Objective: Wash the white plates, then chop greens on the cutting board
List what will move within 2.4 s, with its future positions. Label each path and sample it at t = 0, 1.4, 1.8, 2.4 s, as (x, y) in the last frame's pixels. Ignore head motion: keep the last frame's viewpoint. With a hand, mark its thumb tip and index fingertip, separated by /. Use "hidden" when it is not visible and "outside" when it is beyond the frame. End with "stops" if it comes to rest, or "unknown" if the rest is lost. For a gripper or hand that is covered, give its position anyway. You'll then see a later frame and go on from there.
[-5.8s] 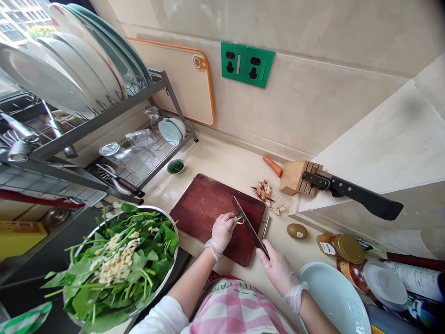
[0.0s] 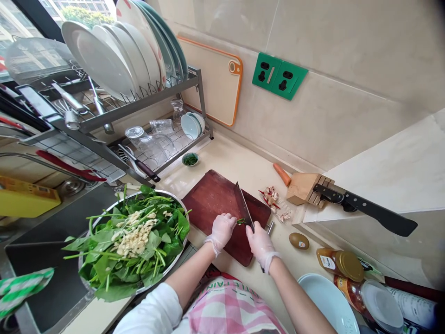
left hand: (235, 221)/(234, 224) (233, 220)/(237, 218) (232, 221)/(237, 214) (232, 221)/(237, 210)

